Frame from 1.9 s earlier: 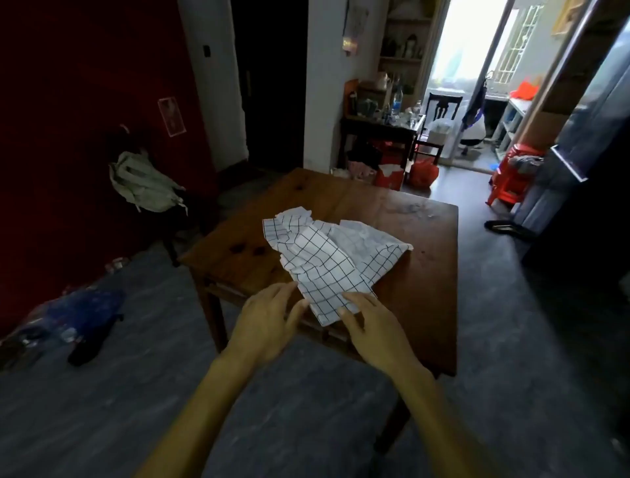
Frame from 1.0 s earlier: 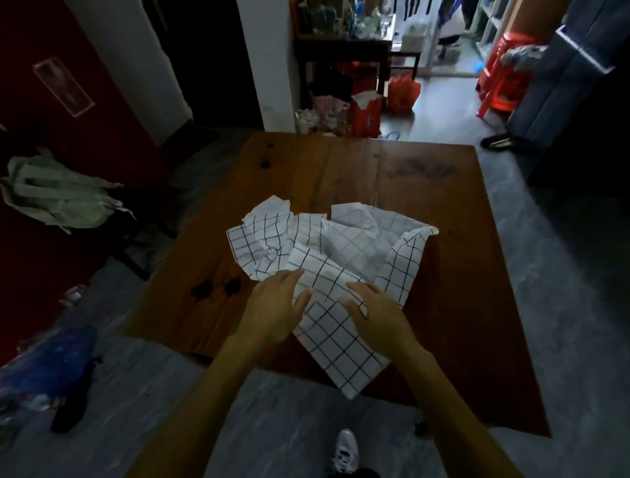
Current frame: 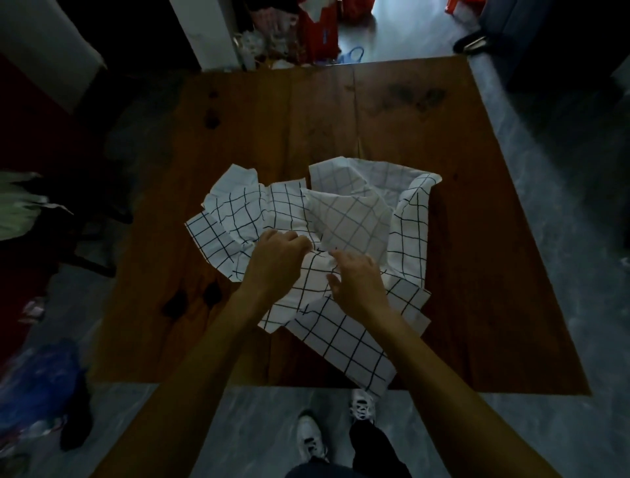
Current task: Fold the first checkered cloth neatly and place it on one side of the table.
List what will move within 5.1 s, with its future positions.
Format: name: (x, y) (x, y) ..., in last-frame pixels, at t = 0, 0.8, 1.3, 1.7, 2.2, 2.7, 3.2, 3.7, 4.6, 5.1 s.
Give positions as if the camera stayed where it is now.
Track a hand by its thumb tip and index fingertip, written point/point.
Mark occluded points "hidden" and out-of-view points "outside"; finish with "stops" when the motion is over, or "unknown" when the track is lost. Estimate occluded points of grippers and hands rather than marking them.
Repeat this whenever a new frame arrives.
white checkered cloth: (340, 320) (340, 291) (407, 166) (449, 40) (453, 143) (424, 244) (440, 267) (439, 240) stops
left hand: (301, 249)/(307, 245) (247, 198)/(264, 195) outside outside (351, 128)/(354, 120) (333, 247)/(352, 244) (384, 205)/(397, 202) (395, 176)/(401, 177) (424, 210)/(425, 195) (405, 276)/(420, 242)
right hand: (327, 272)/(329, 250) (418, 219)/(418, 225) (509, 23)/(499, 34) outside (551, 185)/(535, 152) (506, 299)/(495, 285) (514, 264)/(520, 275) (486, 225)/(489, 227) (429, 267)/(440, 246) (424, 296)/(436, 268)

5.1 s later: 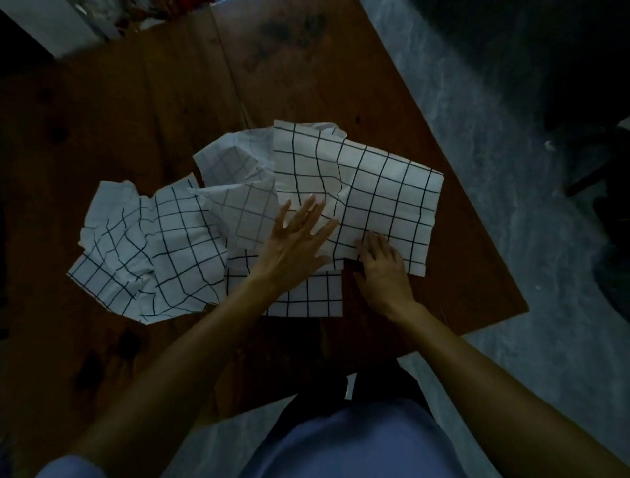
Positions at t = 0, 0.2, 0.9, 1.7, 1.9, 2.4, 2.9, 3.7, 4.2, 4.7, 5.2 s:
white checkered cloth: (354, 200) (353, 202) (354, 192) (369, 204) (376, 208) (377, 218) (376, 219) (378, 223) (375, 221) stops
left hand: (326, 256)/(330, 214) (289, 240)/(314, 201) (291, 224)/(302, 185) (328, 249)/(349, 209) (339, 246)/(363, 214) (336, 259)/(366, 230) (360, 234)/(359, 205) (357, 235)/(354, 203) (320, 221)/(311, 191) (346, 235)/(337, 201) (363, 237)/(360, 209)
right hand: (355, 268)/(359, 233) (354, 267)/(361, 236) (379, 248)/(369, 223) (408, 256)/(400, 225) (416, 261)/(409, 231) (411, 281)/(404, 272) (384, 239)/(400, 214) (374, 237)/(390, 210) (405, 243)/(422, 220) (402, 248)/(415, 224) (364, 241)/(370, 217)

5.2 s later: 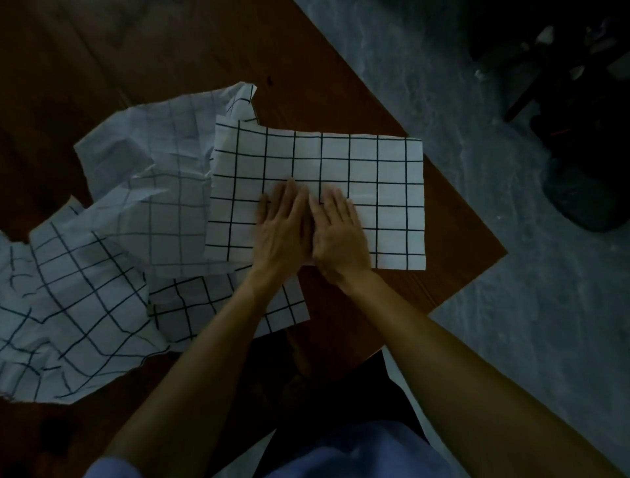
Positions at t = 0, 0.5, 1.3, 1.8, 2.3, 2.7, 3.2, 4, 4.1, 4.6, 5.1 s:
white checkered cloth: (317, 197) (319, 198) (318, 198) (317, 198) (316, 197) (315, 197) (292, 170) (304, 184) (315, 175) (315, 174) (322, 145)
left hand: (312, 220)/(300, 188) (269, 226)/(252, 189) (285, 236)/(270, 203) (303, 265)/(301, 231) (308, 266)/(302, 237) (294, 244)/(296, 215) (307, 210)/(298, 217) (182, 113)/(205, 136) (176, 113)/(200, 136) (165, 159)/(154, 145) (284, 43)/(288, 68)
right hand: (313, 224)/(313, 195) (360, 233)/(375, 195) (337, 254)/(343, 214) (325, 261)/(327, 250) (323, 256)/(327, 250) (312, 236)/(322, 221) (340, 168)/(317, 137) (337, 93)/(312, 81) (360, 87)/(336, 66) (357, 25)/(325, 12) outside

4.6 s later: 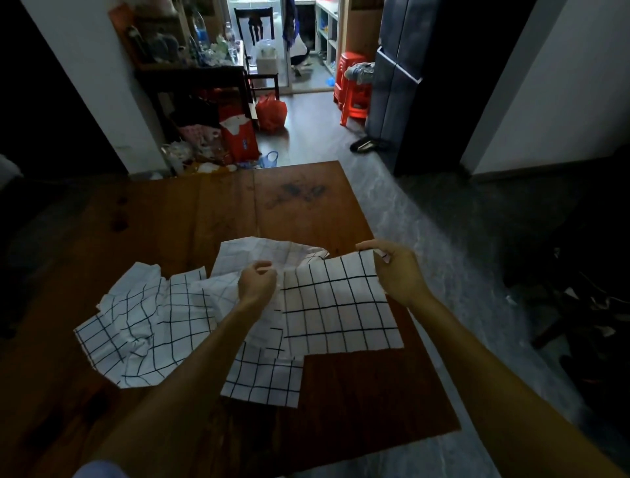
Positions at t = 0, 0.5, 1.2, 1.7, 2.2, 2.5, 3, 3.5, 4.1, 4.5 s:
white checkered cloth: (337, 304) (341, 290) (342, 270) (324, 266) (327, 273) (329, 270) (335, 276) (338, 278) stops
left hand: (275, 270)/(273, 263) (340, 254)/(339, 260) (320, 247)/(320, 263) (322, 246)/(320, 259) (304, 233)/(307, 229) (308, 231)/(306, 227) (310, 232)/(310, 236) (320, 228)/(319, 235) (315, 232)/(310, 255) (299, 234)/(306, 257)
right hand: (369, 256)/(358, 249) (358, 246)/(344, 239) (364, 216)/(360, 217) (339, 244)/(335, 244) (349, 248)/(345, 250) (349, 246)/(346, 246) (352, 254)/(350, 254) (357, 254)/(354, 254) (355, 259)/(352, 259) (361, 259)/(356, 257)

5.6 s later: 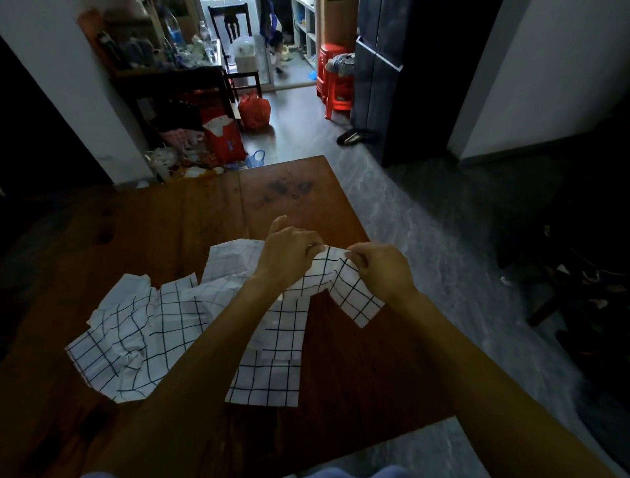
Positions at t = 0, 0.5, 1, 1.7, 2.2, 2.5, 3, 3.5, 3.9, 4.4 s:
white checkered cloth: (335, 276) (328, 279) (338, 260) (352, 264) (351, 265) (349, 262) (349, 264) (353, 262) (344, 250) (361, 253)
left hand: (324, 241)/(321, 247) (318, 236)/(317, 246) (332, 236)/(326, 243) (342, 222)/(354, 226) (344, 217)/(346, 226) (333, 211)/(335, 221) (335, 219)/(339, 227) (333, 213)/(333, 224) (312, 197)/(315, 207) (342, 230)/(337, 224)
right hand: (350, 250)/(345, 252) (355, 240)/(349, 242) (360, 232)/(356, 237) (361, 231)/(358, 230) (358, 233)/(355, 238) (372, 248)/(368, 252) (390, 252)/(385, 248) (375, 248)/(372, 255) (418, 266)/(413, 272) (377, 229)/(370, 226)

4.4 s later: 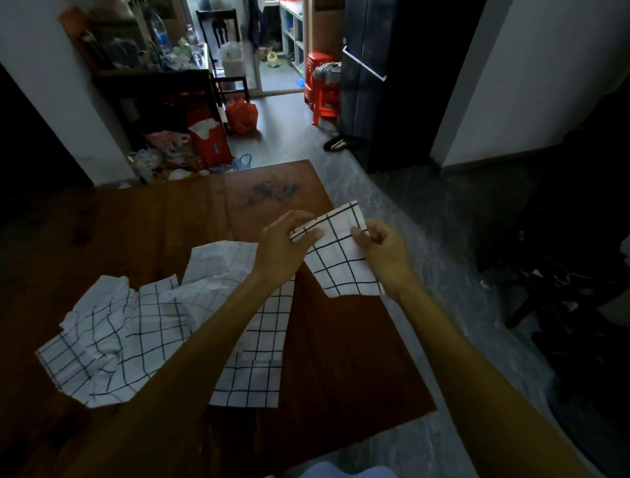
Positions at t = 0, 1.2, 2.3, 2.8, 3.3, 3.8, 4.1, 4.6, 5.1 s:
white checkered cloth: (339, 251) (323, 261) (315, 263) (311, 283) (290, 268) (291, 285) (292, 296) (290, 313) (435, 349)
left hand: (321, 229)/(315, 224) (297, 230)/(299, 217) (295, 205)/(299, 211) (310, 221)/(313, 232) (276, 206)/(281, 212) (298, 225)/(299, 236) (280, 251)/(280, 239) (269, 302)/(269, 305) (411, 341)/(399, 313)
right hand: (354, 228)/(348, 226) (354, 229)/(344, 226) (359, 266)/(354, 274) (317, 238)/(310, 237) (328, 269)/(323, 260) (307, 264)/(310, 253) (309, 278)/(304, 283) (308, 299)/(311, 293) (461, 338)/(459, 317)

